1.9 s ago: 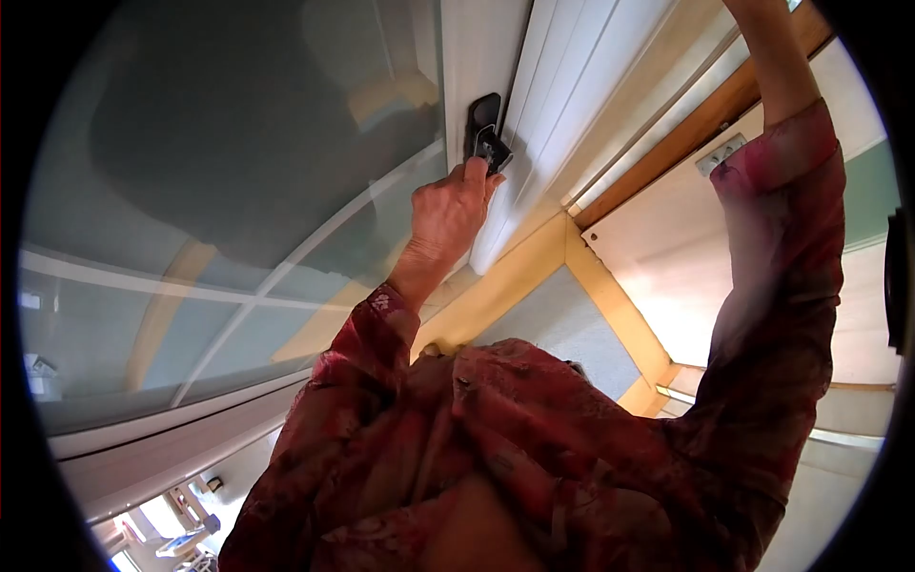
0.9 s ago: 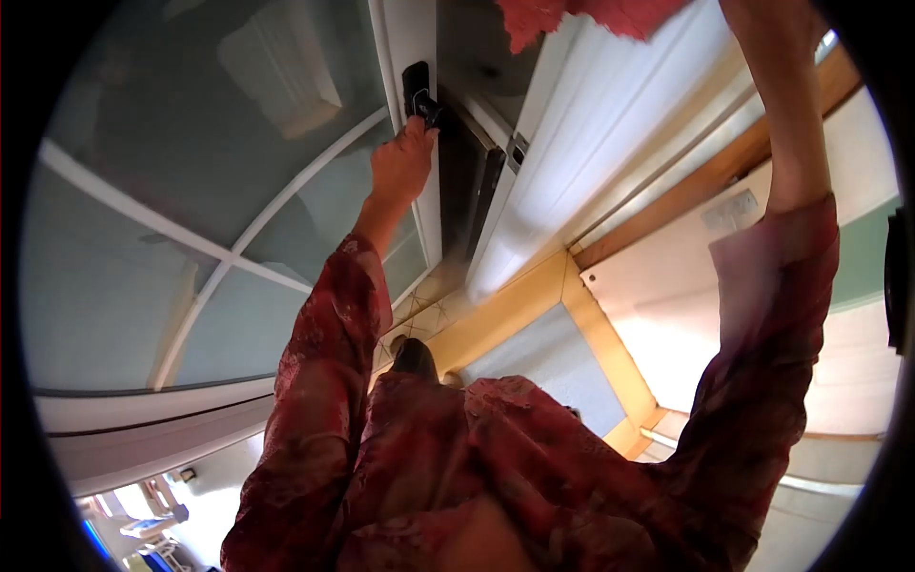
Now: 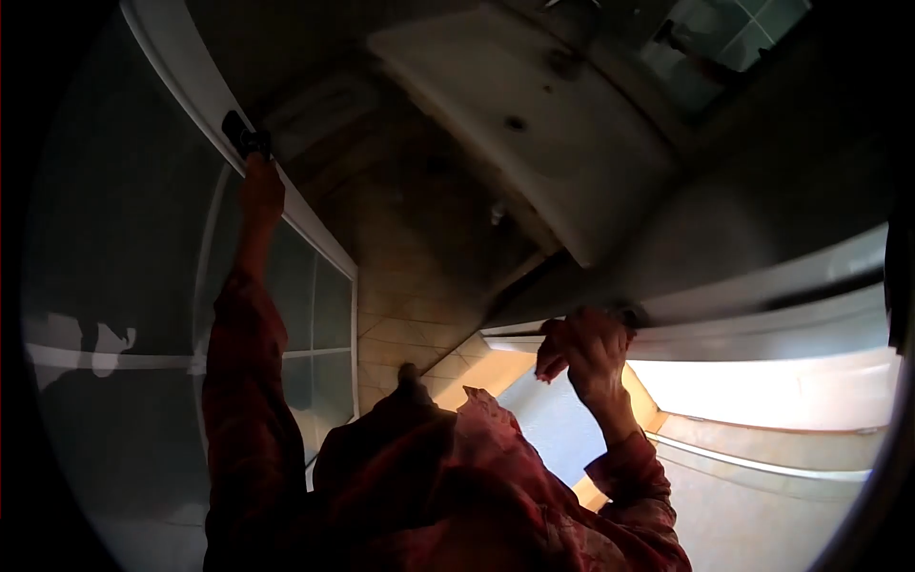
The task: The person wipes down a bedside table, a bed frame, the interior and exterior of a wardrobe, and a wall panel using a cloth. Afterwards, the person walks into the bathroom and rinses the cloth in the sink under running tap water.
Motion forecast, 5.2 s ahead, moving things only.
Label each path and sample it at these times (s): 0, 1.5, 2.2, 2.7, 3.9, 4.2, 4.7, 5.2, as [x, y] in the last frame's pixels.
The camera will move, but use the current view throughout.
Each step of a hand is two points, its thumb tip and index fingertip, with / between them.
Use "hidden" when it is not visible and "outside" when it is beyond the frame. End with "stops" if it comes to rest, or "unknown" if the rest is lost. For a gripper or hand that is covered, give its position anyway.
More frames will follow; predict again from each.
red cleaning cloth: [552, 357] [501, 145] [508, 140] [508, 108] [537, 110] [563, 95] [553, 71] [560, 87]
white door with frosted glass panes: [179, 300] [370, 40] [370, 40] hidden hidden hidden hidden hidden
chrome faucet with lever: [568, 50] [568, 50] [568, 50] [568, 50] [594, 93] stops
left hand: [273, 166]/[265, 158] [358, 4]/outside outside [542, 2]/outside [585, 90]/[596, 84] [569, 89]/[574, 85] [555, 63]/[563, 78] [559, 82]/[567, 90]
right hand: [572, 342]/[563, 330] [515, 132]/[517, 119] [526, 130]/[526, 130] [519, 115]/[522, 104] [560, 118]/[558, 116] [572, 99]/[568, 97] [543, 73]/[549, 76] [570, 78]/[575, 83]

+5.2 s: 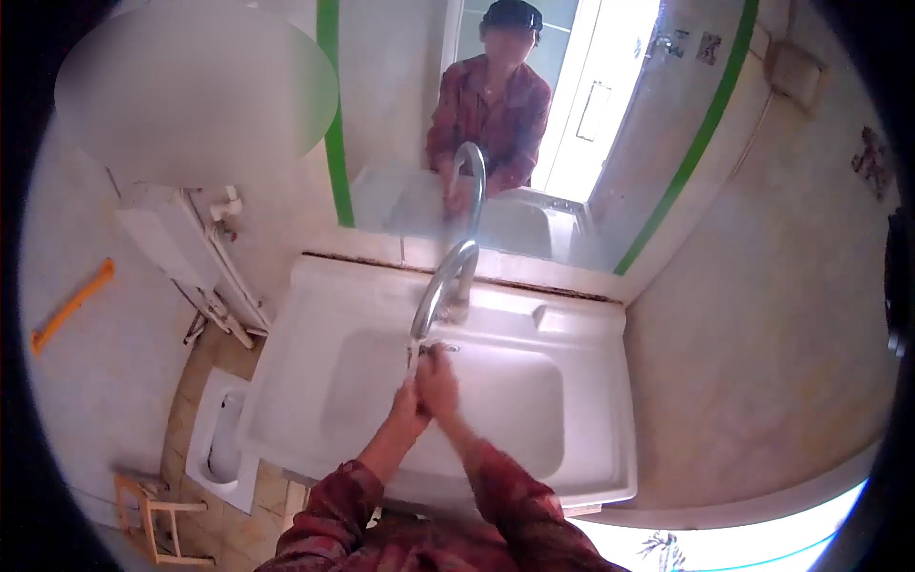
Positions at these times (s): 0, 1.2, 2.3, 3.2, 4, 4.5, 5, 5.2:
red cleaning cloth: [422, 378] [414, 392] [426, 382] [415, 380] [406, 384] [410, 387] [444, 380] [427, 399]
left hand: [412, 369]/[429, 366] [399, 376]/[418, 384] [421, 381]/[431, 375] [414, 352]/[424, 367] [406, 370]/[421, 369] [418, 372]/[436, 371] [441, 380]/[445, 371] [441, 383]/[441, 376]
right hand: [423, 358]/[430, 348] [412, 378]/[416, 373] [432, 372]/[431, 367] [422, 381]/[424, 385] [407, 391]/[412, 378] [414, 379]/[422, 366] [449, 369]/[430, 368] [435, 377]/[416, 376]

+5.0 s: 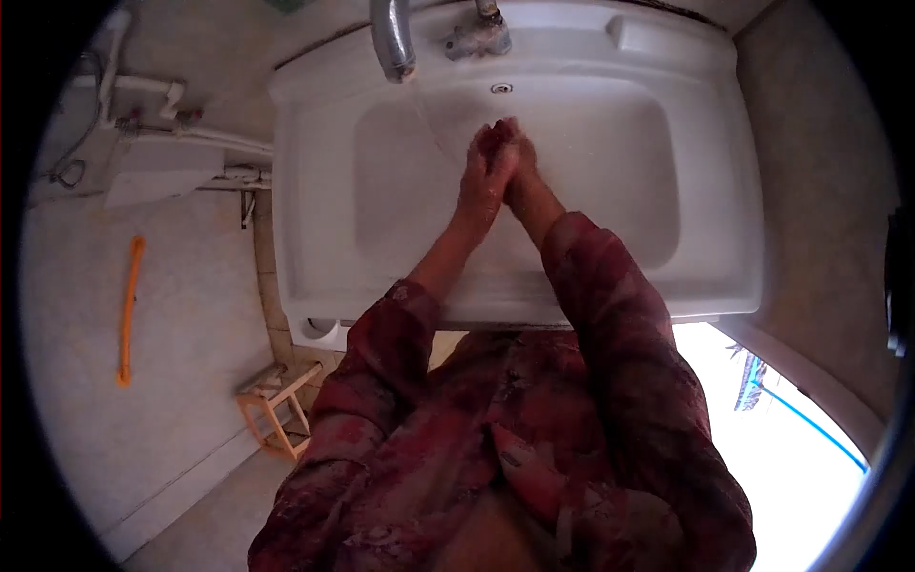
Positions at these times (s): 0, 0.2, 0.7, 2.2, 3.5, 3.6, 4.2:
red cleaning cloth: [499, 137] [481, 171] [482, 171] [469, 154] [462, 154] stops
left hand: [490, 140]/[496, 124] [493, 143]/[492, 134] [480, 129]/[478, 151] [441, 148]/[473, 150] [414, 131]/[414, 129] [411, 135]/[407, 133] [443, 153]/[462, 147]
right hand: [503, 120]/[475, 126] [485, 137]/[458, 142] [479, 154]/[463, 167] [439, 180]/[452, 172] [506, 167]/[515, 155] [511, 158]/[523, 145] [454, 156]/[469, 147]

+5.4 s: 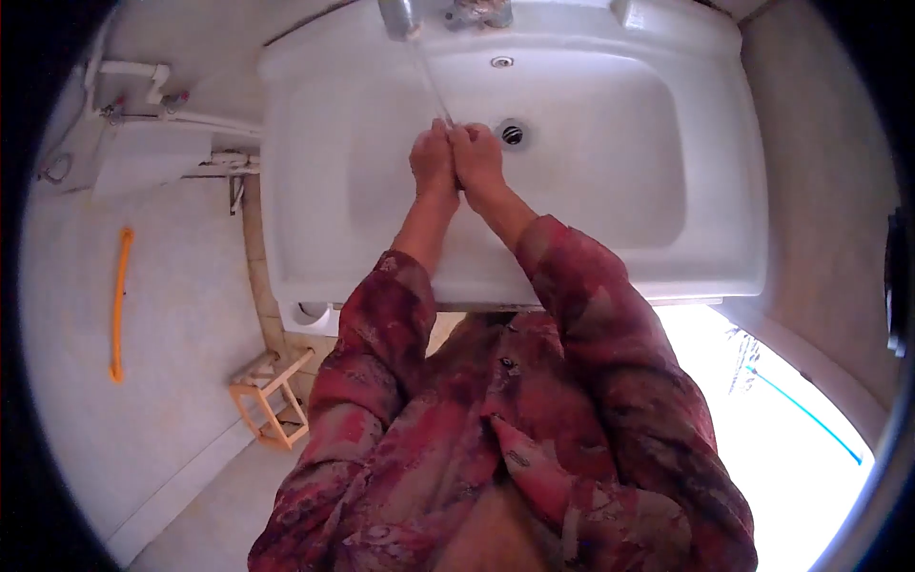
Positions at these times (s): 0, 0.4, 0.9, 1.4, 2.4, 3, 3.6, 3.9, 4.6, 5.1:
red cleaning cloth: [452, 140] [447, 147] [441, 130] [429, 125] [467, 122] [465, 135] [476, 139] [416, 126] [456, 141] [429, 153]
left hand: [434, 119]/[453, 133] [438, 131]/[453, 140] [430, 109]/[450, 113] [428, 116]/[447, 122] [447, 111]/[462, 105] [481, 135]/[469, 123] [470, 116]/[466, 129] [405, 113]/[427, 113] [418, 115]/[431, 112] [442, 128]/[447, 124]
right hand: [451, 126]/[456, 131] [452, 126]/[460, 141] [450, 121]/[456, 125] [434, 137]/[448, 134] [458, 109]/[476, 94] [464, 120]/[447, 124] [456, 128]/[447, 134] [427, 123]/[426, 125] [462, 112]/[454, 122] [447, 153]/[434, 129]

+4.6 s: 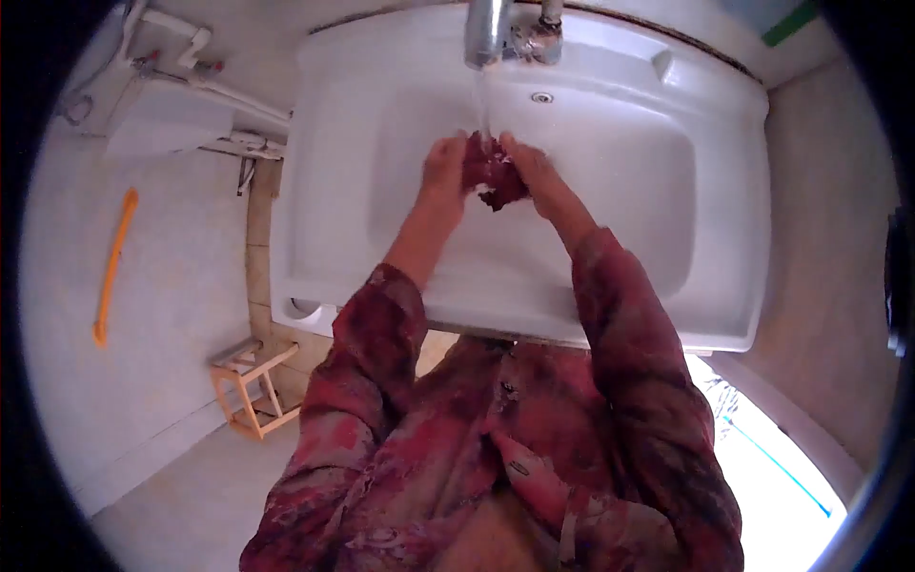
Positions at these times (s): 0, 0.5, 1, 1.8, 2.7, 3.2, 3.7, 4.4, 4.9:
red cleaning cloth: [490, 170] [465, 179] [509, 169] [447, 173] [448, 178] [454, 161] [470, 186] [480, 200] [449, 160]
left hand: [459, 139]/[470, 137] [483, 157]/[485, 153] [486, 184]/[494, 179] [469, 158]/[478, 161] [444, 147]/[462, 156] [449, 147]/[457, 169] [459, 181]/[462, 162] [419, 143]/[441, 155] [456, 153]/[466, 159]
right hand: [502, 144]/[491, 151] [482, 182]/[472, 156] [498, 154]/[495, 151] [423, 182]/[435, 177] [415, 201]/[432, 198] [436, 170]/[455, 165] [475, 147]/[482, 159] [501, 146]/[514, 156] [430, 178]/[447, 173]

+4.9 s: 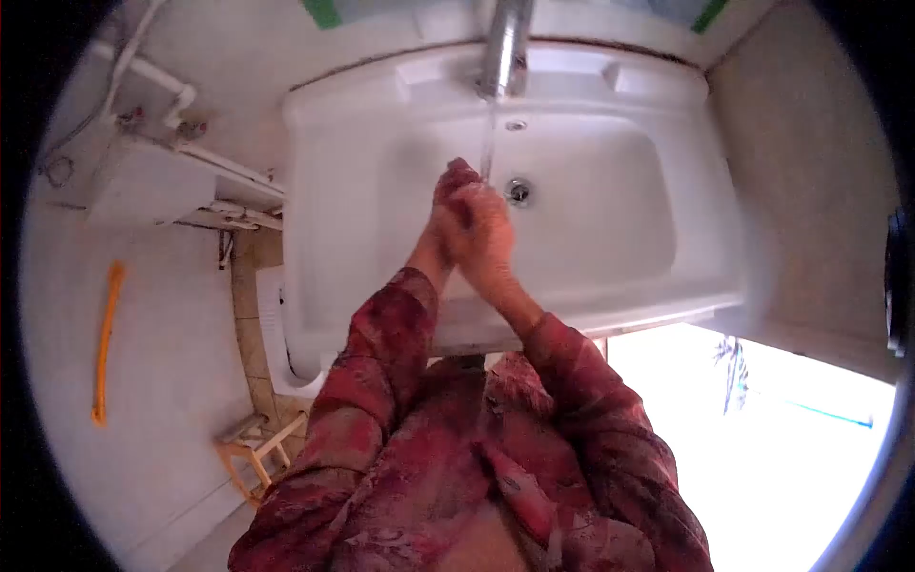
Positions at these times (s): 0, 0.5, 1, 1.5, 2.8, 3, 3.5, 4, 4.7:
red cleaning cloth: [456, 187] [483, 184] [493, 211] [483, 228] [460, 181] [483, 197] [497, 211] [480, 206] [495, 163]
left hand: [457, 183]/[468, 186] [481, 177]/[502, 196] [489, 172]/[505, 176] [494, 222]/[494, 206] [433, 145]/[456, 157] [484, 171]/[494, 179] [491, 183]/[496, 195] [460, 151]/[468, 167] [444, 173]/[459, 178]
right hand: [445, 204]/[459, 197] [467, 182]/[483, 183] [502, 164]/[511, 172] [479, 200]/[460, 195] [491, 174]/[486, 178] [495, 167]/[500, 157] [503, 149]/[511, 156] [500, 186]/[505, 182] [481, 172]/[493, 164]

